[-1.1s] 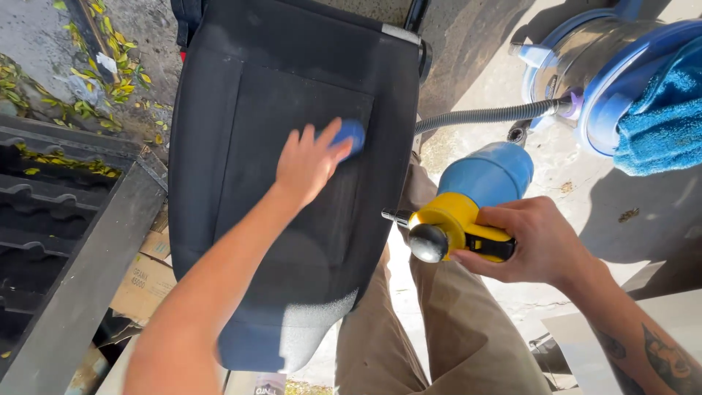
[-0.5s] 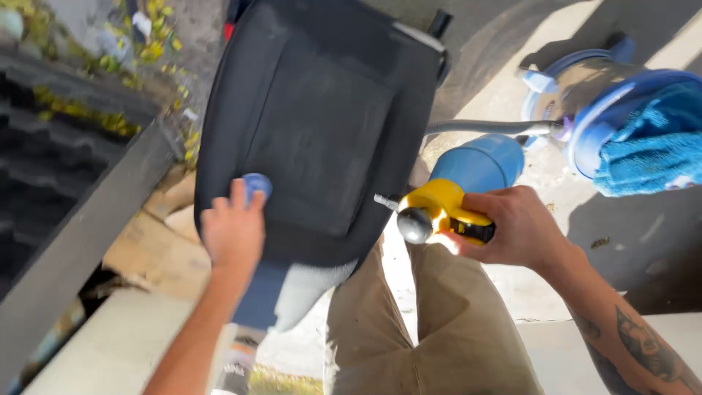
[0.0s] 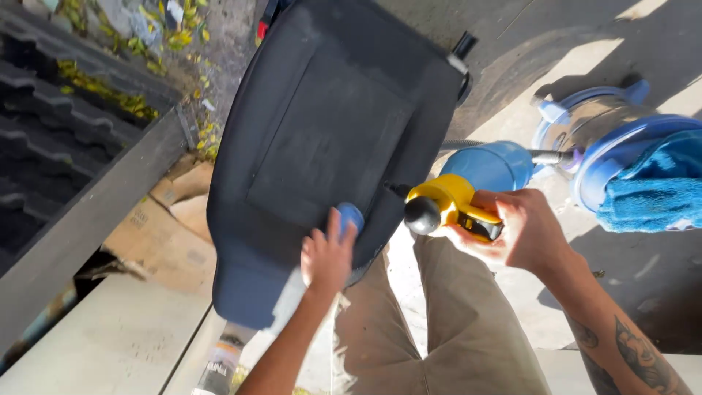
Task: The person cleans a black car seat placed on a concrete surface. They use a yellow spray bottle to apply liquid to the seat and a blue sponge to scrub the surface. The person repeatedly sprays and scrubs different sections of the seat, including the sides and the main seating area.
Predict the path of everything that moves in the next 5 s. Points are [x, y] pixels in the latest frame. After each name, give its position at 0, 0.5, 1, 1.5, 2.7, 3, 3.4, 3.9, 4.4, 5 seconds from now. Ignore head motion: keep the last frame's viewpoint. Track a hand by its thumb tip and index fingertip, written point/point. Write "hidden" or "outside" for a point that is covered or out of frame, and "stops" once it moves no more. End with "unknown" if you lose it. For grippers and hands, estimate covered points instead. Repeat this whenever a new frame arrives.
blue scrub brush: [344, 228] [322, 198] [271, 162] [326, 164] [379, 159] [299, 102] [309, 87] [382, 130] [361, 115] [296, 143]
yellow and blue spray bottle: [463, 189] [457, 190] [457, 186] [468, 169] [474, 162] [481, 159] [482, 156] [487, 163] [500, 191] [474, 265]
left hand: [332, 244]/[340, 224] [312, 206]/[318, 199] [285, 179]/[291, 164] [335, 178]/[338, 168] [384, 168]/[391, 152] [322, 113]/[320, 96] [327, 105]/[322, 81] [376, 123]/[376, 106] [371, 124]/[362, 95] [269, 140]/[268, 127]
right hand: [447, 236]/[479, 229] [457, 233]/[478, 230] [461, 229]/[477, 223] [465, 209]/[477, 209] [482, 196]/[493, 196] [498, 195]/[503, 201] [501, 193]/[508, 198] [506, 190]/[516, 201] [494, 247]/[517, 234] [470, 317]/[482, 301]

